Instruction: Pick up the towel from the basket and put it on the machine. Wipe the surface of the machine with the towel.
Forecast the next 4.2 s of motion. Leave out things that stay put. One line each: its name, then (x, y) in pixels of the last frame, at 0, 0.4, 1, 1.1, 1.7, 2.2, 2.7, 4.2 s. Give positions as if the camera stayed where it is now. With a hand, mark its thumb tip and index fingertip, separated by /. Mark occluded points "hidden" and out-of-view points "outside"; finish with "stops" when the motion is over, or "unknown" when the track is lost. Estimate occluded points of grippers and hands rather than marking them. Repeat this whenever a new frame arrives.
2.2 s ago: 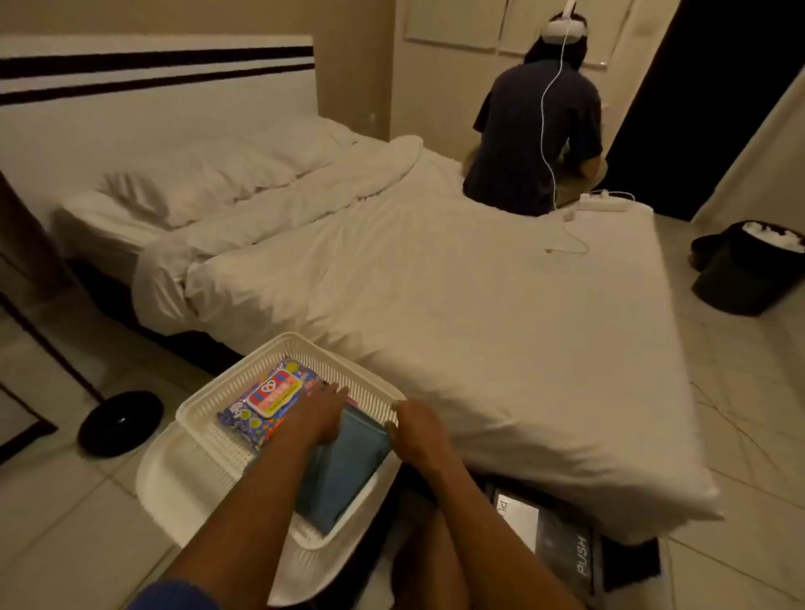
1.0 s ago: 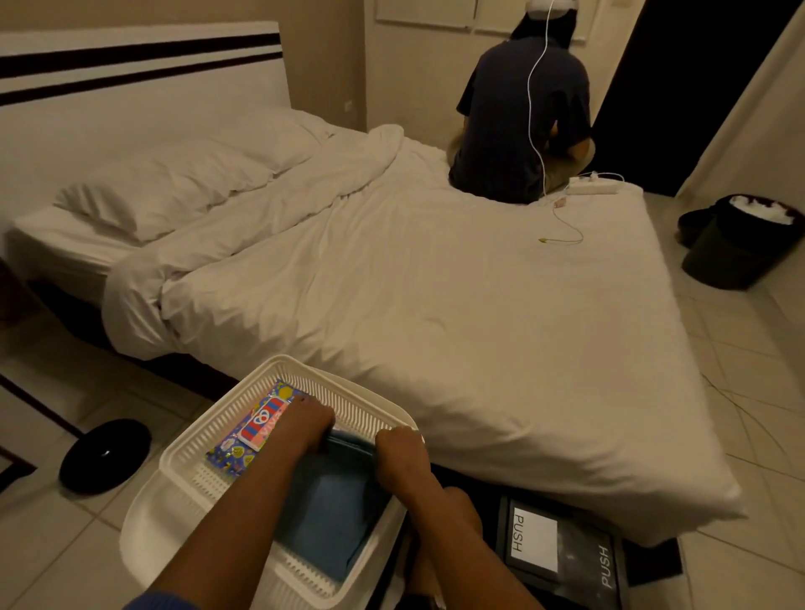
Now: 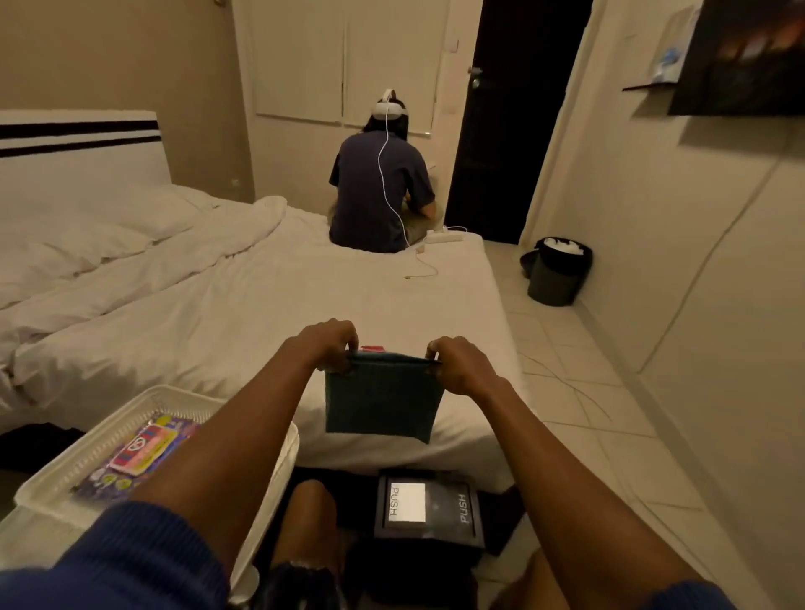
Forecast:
blue towel: (382, 395) (440, 496) (455, 519) (456, 514) (453, 509) (451, 511) (451, 520) (452, 510)
left hand: (348, 373)/(352, 354) (401, 473)/(403, 456) (417, 495)/(415, 483) (418, 485)/(416, 475) (406, 495)/(400, 478) (407, 498)/(404, 475) (405, 506)/(403, 480) (411, 500)/(407, 475)
right hand: (430, 370)/(428, 363) (485, 471)/(484, 467) (491, 499)/(491, 498) (490, 490)/(492, 493) (435, 499)/(451, 474) (426, 504)/(447, 478) (425, 513)/(447, 486) (425, 499)/(440, 471)

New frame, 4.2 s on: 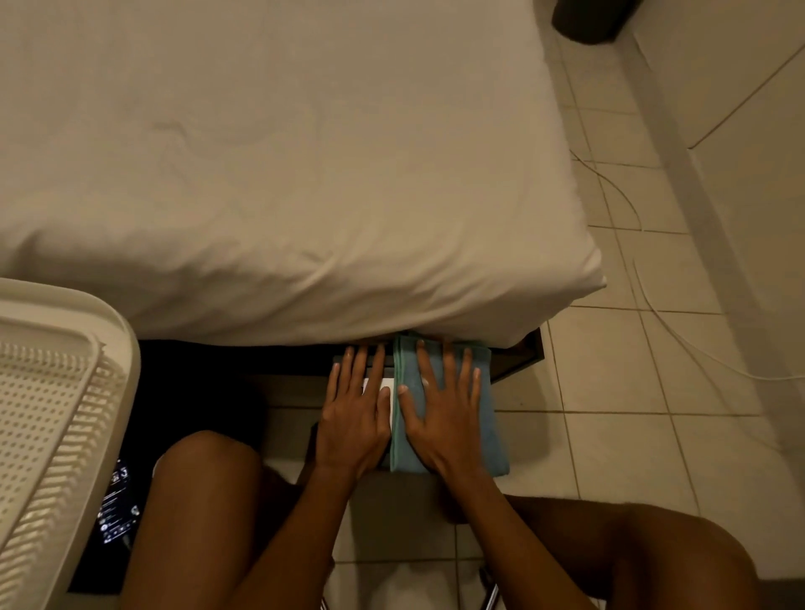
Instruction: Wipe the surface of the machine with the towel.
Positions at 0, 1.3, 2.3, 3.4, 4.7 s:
blue towel: (447, 406) (455, 422) (454, 416) (455, 417) (463, 398)
right hand: (403, 388)/(427, 344) (418, 409)/(442, 367) (422, 395)/(441, 355) (425, 396)/(445, 357) (444, 378)/(463, 345)

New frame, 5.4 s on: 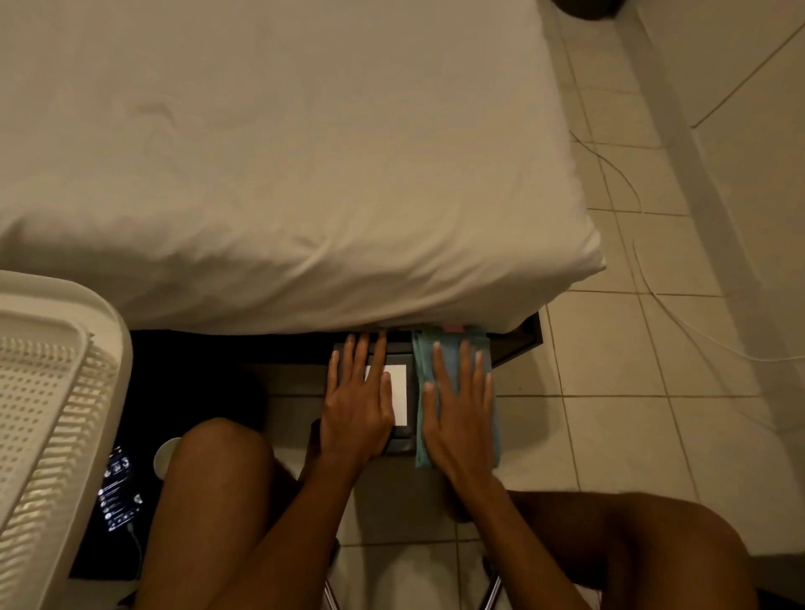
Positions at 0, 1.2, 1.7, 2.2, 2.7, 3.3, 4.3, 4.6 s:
blue towel: (457, 397) (451, 380) (451, 389) (451, 378) (450, 383) (461, 390) (465, 404) (459, 406)
right hand: (430, 385)/(444, 346) (420, 356)/(433, 326) (415, 387)/(423, 346) (416, 371)/(421, 333) (414, 384)/(418, 343) (427, 396)/(446, 356) (439, 418)/(455, 382) (422, 414)/(439, 378)

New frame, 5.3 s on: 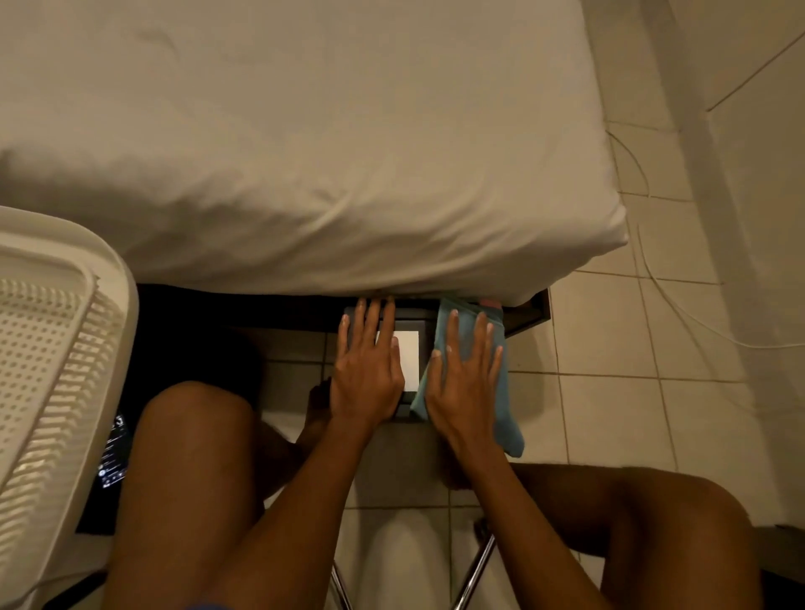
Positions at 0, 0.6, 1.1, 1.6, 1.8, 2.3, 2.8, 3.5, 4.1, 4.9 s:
blue towel: (469, 372) (469, 374) (472, 356) (470, 369) (475, 360) (481, 359) (480, 362) (475, 362) (471, 362) (466, 366)
right hand: (438, 354)/(460, 316) (429, 381)/(451, 341) (447, 344)/(467, 309) (438, 382)/(455, 341) (450, 365)/(469, 326) (465, 366)/(485, 329) (454, 360)/(481, 330) (444, 366)/(469, 333) (434, 355)/(462, 317) (450, 345)/(475, 309)

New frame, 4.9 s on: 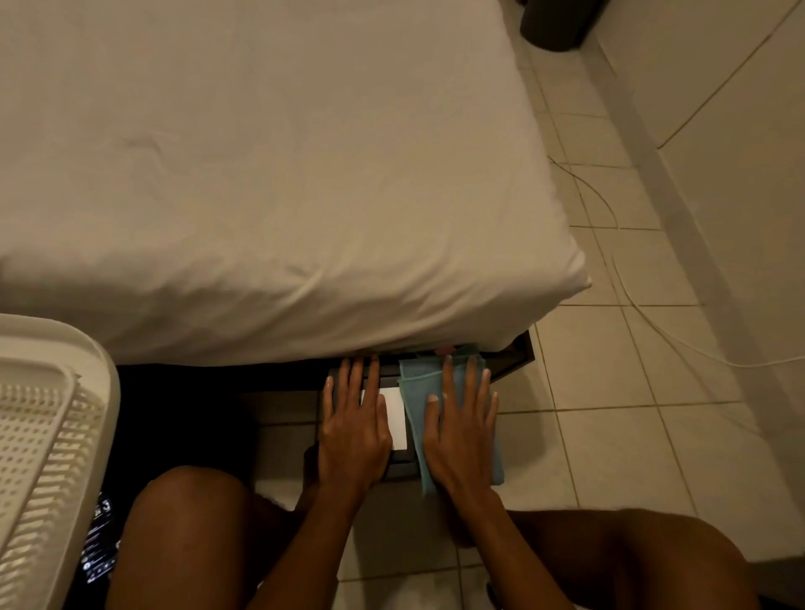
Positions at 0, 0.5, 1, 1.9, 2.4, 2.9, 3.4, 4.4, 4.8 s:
blue towel: (452, 419) (448, 422) (452, 407) (457, 402) (446, 415) (459, 410) (455, 416) stops
left hand: (375, 397)/(366, 360) (375, 396)/(367, 361) (375, 394)/(367, 358) (376, 396)/(368, 359) (376, 395)/(369, 359) (375, 395)/(368, 358) (381, 395)/(370, 357) (380, 395)/(370, 361) (416, 390)/(394, 356)
right hand: (434, 398)/(455, 360) (417, 414)/(437, 371) (431, 383)/(457, 349) (436, 378)/(456, 349) (406, 404)/(427, 366) (443, 390)/(463, 358) (423, 412)/(438, 371) (487, 387)/(494, 374) (482, 377)/(467, 391)

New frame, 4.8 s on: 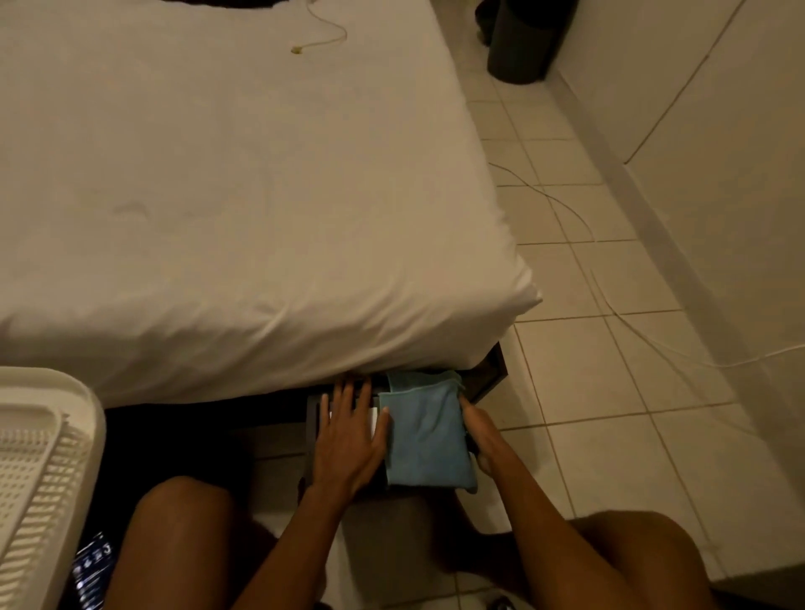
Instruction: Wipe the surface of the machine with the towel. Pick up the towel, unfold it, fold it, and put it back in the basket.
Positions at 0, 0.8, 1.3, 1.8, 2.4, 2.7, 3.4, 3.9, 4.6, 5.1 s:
blue towel: (428, 431) (455, 399) (429, 412) (415, 444) (455, 445) (472, 417) (406, 342) (407, 264) (462, 282) (465, 308)
left hand: (384, 410)/(366, 380) (396, 427)/(380, 378) (411, 365)/(407, 324) (480, 348)/(451, 325) (533, 248)/(476, 237) (401, 178)/(405, 185) (33, 109)/(105, 129) outside (20, 132)/(55, 165) (33, 90)/(120, 145)
right hand: (453, 395)/(442, 410) (452, 357)/(450, 329) (447, 353)/(447, 291) (509, 339)/(515, 306) (571, 283)/(555, 246) (666, 220)/(620, 221) (744, 253)/(710, 235) outside/(768, 213) outside outside

